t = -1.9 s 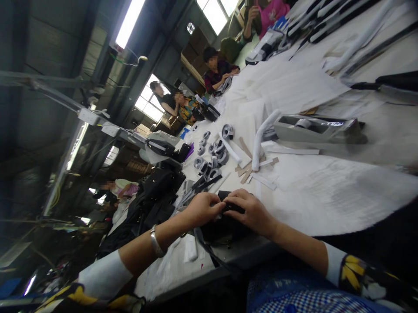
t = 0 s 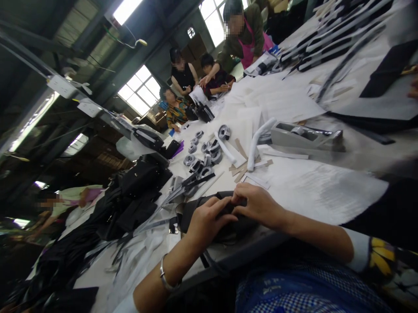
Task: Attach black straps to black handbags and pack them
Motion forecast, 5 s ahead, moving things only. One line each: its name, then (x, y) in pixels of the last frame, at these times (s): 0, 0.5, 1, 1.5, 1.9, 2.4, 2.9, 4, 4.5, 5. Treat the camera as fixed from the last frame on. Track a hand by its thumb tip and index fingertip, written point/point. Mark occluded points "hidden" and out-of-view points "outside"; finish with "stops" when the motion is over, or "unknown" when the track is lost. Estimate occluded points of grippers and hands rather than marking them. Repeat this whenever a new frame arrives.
black handbag with gold clasp: (221, 219) (221, 220) (227, 220) (227, 220) (226, 222) (229, 222) (229, 222) (230, 218) (206, 229) (206, 229)
black strap in white wrapping: (210, 259) (213, 264) (213, 265) (212, 263) (216, 254) (216, 247) (220, 246) (215, 233) (212, 267) outside
left hand: (234, 215)/(232, 198) (234, 214)/(232, 206) (231, 214)/(229, 205) (230, 214)/(228, 204) (229, 205)/(219, 199) (237, 205)/(225, 209) (235, 209)/(231, 206) (216, 201)/(219, 198) (217, 271)/(245, 284) outside
right hand: (235, 207)/(235, 204) (236, 206)/(234, 208) (265, 193)/(264, 196) (265, 192)/(259, 189) (234, 207)/(235, 203) (236, 205)/(235, 205) (236, 207)/(238, 207) (237, 203)/(236, 198) (220, 246)/(215, 244) (205, 257)/(192, 237)

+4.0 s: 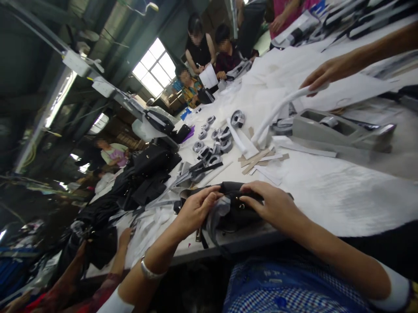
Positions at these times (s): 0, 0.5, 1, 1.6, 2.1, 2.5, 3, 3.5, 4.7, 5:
black handbag with gold clasp: (232, 210) (206, 218) (206, 218) (206, 218) (228, 207) (230, 201) stops
black strap in white wrapping: (214, 224) (208, 253) (168, 290) outside hidden (250, 206) (236, 216) (191, 219) (193, 249) (199, 233)
left hand: (218, 194)/(223, 190) (214, 255)/(239, 271) (125, 292)/(136, 276) (131, 253)/(143, 213) (200, 247)/(212, 208) (185, 179)/(190, 174) (155, 185)/(182, 186) (100, 187)/(101, 186) (174, 215)/(179, 212) (159, 209)/(158, 205)
right hand: (241, 197)/(240, 193) (218, 236)/(213, 234) (199, 249)/(190, 226) outside outside/(42, 101) (188, 194)/(208, 194) (201, 193)/(218, 194) (211, 206)/(231, 208) (163, 224)/(184, 226) (168, 212)/(191, 214)

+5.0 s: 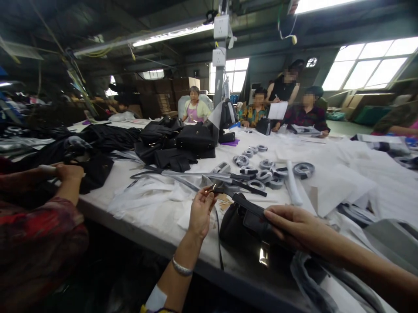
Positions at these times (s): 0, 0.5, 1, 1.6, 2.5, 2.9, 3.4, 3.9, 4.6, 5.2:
black handbag with gold clasp: (258, 237) (261, 243) (262, 244) (265, 250) (275, 253) (275, 256) (275, 256) (294, 256) (283, 256) (283, 256)
black strap in white wrapping: (317, 274) (329, 267) (330, 262) (334, 268) (300, 234) (308, 239) (309, 238) (313, 239) (272, 203) (277, 176)
left hand: (214, 193)/(210, 187) (240, 190)/(236, 184) (274, 202)/(275, 190) (295, 211)/(295, 197) (304, 217)/(302, 203) (291, 209)/(291, 196) (290, 211)/(289, 197) (295, 212)/(290, 198) (259, 185)/(254, 177) (204, 194)/(217, 199)
right hand: (260, 213)/(276, 233) (272, 206)/(282, 227) (282, 188)/(273, 197) (295, 175)/(275, 174) outside/(406, 162) (353, 204)/(341, 198) (330, 206)/(315, 195) (324, 200)/(310, 191) (276, 207)/(266, 208) (330, 175)/(314, 170)

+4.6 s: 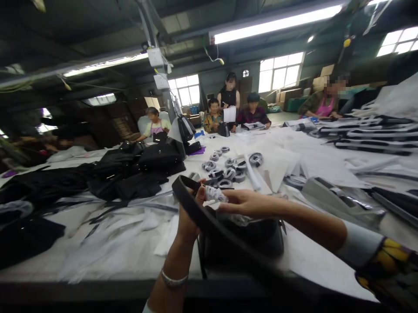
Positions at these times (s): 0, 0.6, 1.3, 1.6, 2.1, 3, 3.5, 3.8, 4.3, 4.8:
black handbag with gold clasp: (242, 239) (242, 239) (250, 234) (252, 235) (267, 241) (252, 230) (250, 231) (242, 228) (269, 234) (269, 234)
black strap in white wrapping: (219, 198) (220, 174) (244, 187) (249, 172) (236, 211) (215, 202) (208, 207) (207, 171) (165, 108) (184, 203)
left hand: (204, 187)/(204, 181) (172, 211)/(186, 211) unknown
right hand: (219, 201)/(217, 204) (249, 163)/(244, 161) (282, 222)/(273, 206) (275, 222)/(274, 210) (285, 220)/(294, 233) (274, 229)/(261, 206) (265, 214)/(256, 207) (263, 200)/(257, 197) (207, 301)/(184, 225) (305, 236)/(299, 242)

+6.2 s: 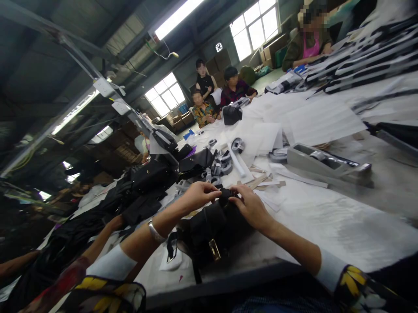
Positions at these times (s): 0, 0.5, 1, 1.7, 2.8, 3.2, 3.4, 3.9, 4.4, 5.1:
black handbag with gold clasp: (214, 228) (214, 229) (216, 231) (217, 232) (215, 236) (216, 236) (217, 236) stops
black strap in white wrapping: (183, 189) (183, 187) (187, 185) (191, 185) (192, 188) (188, 192) (188, 191) (188, 194) (191, 192) (192, 192)
left hand: (222, 193)/(220, 198) (225, 196)/(218, 199) (226, 198)/(221, 201) (229, 200)/(224, 204) (229, 209)/(229, 195) (225, 206)/(228, 197) (225, 208)/(228, 197) (236, 215)/(231, 204) (229, 215)/(227, 207) (230, 212)/(225, 205)
right hand: (232, 197)/(229, 190) (230, 202)/(227, 195) (229, 205)/(229, 197) (227, 206)/(228, 199) (232, 209)/(232, 203) (231, 208)/(231, 205) (232, 208)/(232, 204) (230, 206)/(235, 209) (273, 206)/(275, 210) (234, 211)/(235, 210)

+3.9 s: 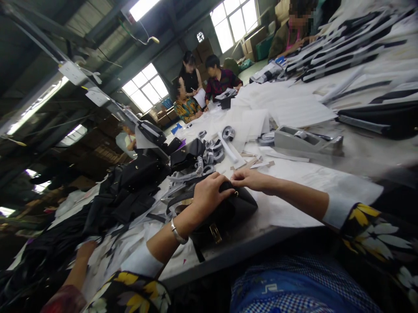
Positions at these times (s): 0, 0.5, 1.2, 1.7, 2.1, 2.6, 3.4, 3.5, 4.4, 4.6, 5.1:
black handbag with gold clasp: (219, 216) (222, 215) (221, 215) (224, 212) (218, 219) (219, 222) (222, 227) (222, 226) (215, 223) stops
black strap in white wrapping: (186, 178) (188, 178) (190, 177) (195, 170) (196, 171) (199, 171) (198, 172) (197, 172) (163, 216) (162, 215) (142, 198)
left hand: (235, 192)/(229, 183) (228, 193)/(225, 187) (229, 190)/(223, 185) (232, 189)/(225, 186) (232, 196)/(222, 191) (232, 203)/(227, 201) (235, 206)/(230, 198) (234, 205)/(230, 198) (170, 234)/(168, 214) (163, 230)/(163, 212) (131, 215)/(130, 206)
right hand: (228, 185)/(233, 188) (266, 182)/(267, 186) (232, 189)/(233, 189) (232, 190)/(231, 191) (234, 198)/(234, 197) (236, 201)/(236, 198) (234, 205)/(235, 200) (233, 204)/(235, 201) (165, 211)/(173, 210) (158, 224)/(165, 220) (134, 201)/(139, 200)

